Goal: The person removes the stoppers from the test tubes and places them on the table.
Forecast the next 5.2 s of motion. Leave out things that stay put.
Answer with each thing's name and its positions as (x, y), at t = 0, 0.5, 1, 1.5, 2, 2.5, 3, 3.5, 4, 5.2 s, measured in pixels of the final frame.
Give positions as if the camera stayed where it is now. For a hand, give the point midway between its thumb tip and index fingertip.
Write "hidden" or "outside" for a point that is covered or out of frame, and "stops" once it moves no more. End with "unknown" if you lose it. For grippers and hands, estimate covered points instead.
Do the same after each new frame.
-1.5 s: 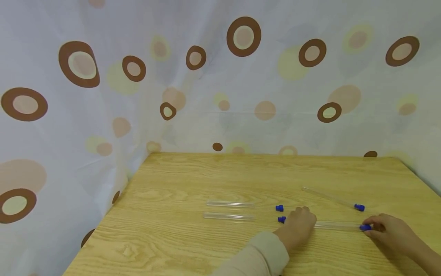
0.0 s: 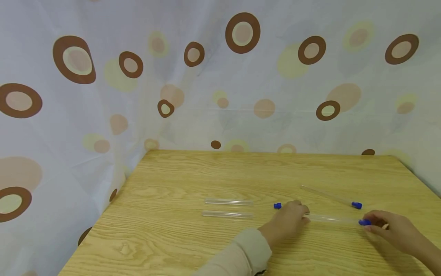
clear glass test tube: (332, 219) (330, 217) (325, 216) (318, 215) (309, 213) (301, 212) (293, 211) (285, 210) (278, 210) (269, 208)
blue stopper: (365, 222) (363, 220) (358, 219) (351, 219) (342, 218) (334, 215) (324, 214) (315, 212) (309, 213) (299, 210)
left hand: (311, 214) (307, 212) (301, 210) (295, 209) (287, 209) (280, 207) (273, 206) (269, 206) (263, 206) (253, 205)
right hand: (363, 221) (360, 219) (356, 219) (349, 219) (340, 217) (332, 214) (323, 212) (314, 212) (308, 210) (299, 208)

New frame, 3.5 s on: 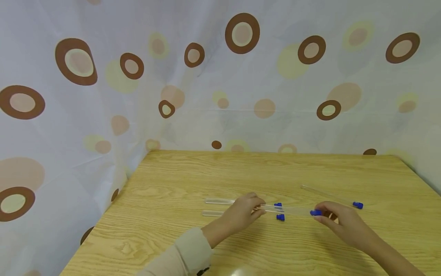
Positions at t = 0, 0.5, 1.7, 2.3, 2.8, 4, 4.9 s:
clear glass test tube: (285, 210) (278, 209) (269, 208) stops
blue stopper: (316, 212) (309, 213) (299, 210) stops
left hand: (269, 206) (263, 206) (253, 205) (251, 207) stops
right hand: (314, 212) (308, 210) (299, 208) (297, 208) (297, 209) (301, 212) (295, 209)

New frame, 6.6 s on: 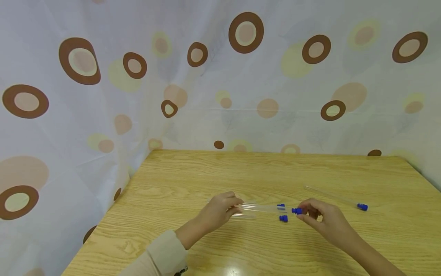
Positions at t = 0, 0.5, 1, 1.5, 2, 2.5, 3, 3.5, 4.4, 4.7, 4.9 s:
clear glass test tube: (264, 208) (259, 202) (253, 196) (247, 193) (243, 192) (240, 189) (239, 188) stops
blue stopper: (297, 211) (297, 205) (295, 202) (293, 201) (292, 199) (290, 195) (285, 189) (284, 189) (280, 191) (279, 192) (278, 194)
left hand: (247, 206) (242, 200) (239, 194) (234, 193) (232, 190) (230, 188) (229, 186) (229, 187) stops
right hand: (299, 210) (300, 205) (298, 202) (296, 202) (295, 199) (293, 194) (288, 189) (288, 188) (284, 190) stops

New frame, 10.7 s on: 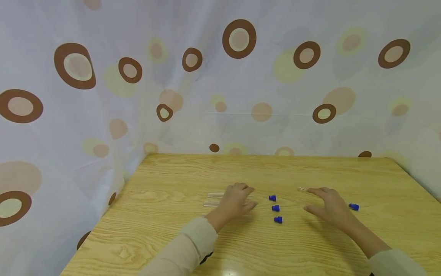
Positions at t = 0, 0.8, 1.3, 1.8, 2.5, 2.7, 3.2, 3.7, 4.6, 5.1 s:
clear glass test tube: (306, 191) (306, 191) (306, 191) (306, 191) (306, 191) (306, 191) (306, 191) (306, 191) (326, 203) (327, 203)
blue stopper: (354, 206) (354, 206) (354, 206) (354, 206) (354, 206) (354, 206) (354, 206) (356, 208) (360, 214) (359, 213)
left hand: (259, 194) (273, 193) (282, 195) (292, 195) (302, 196) (306, 198) (314, 206) (312, 205) (307, 204) (306, 203)
right hand: (306, 197) (323, 200) (334, 201) (345, 200) (352, 201) (352, 202) (349, 203) (350, 208) (354, 213) (354, 213)

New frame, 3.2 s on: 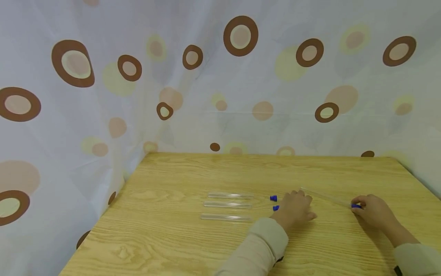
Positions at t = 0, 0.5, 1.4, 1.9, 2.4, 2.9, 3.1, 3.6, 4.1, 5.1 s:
clear glass test tube: (327, 198) (327, 198) (331, 206) (332, 206) (330, 205) (327, 205) (326, 204) (323, 202) (320, 203) (305, 204)
blue stopper: (356, 206) (359, 209) (363, 215) (362, 214) (359, 212) (357, 209) (356, 207) (350, 207) (345, 205) (332, 205)
left hand: (316, 206) (314, 205) (309, 204) (308, 204) (305, 203) (305, 203) (304, 200) (297, 200) (293, 198) (280, 197)
right hand: (351, 204) (353, 208) (357, 214) (356, 214) (353, 211) (352, 209) (351, 207) (345, 205) (341, 206) (331, 204)

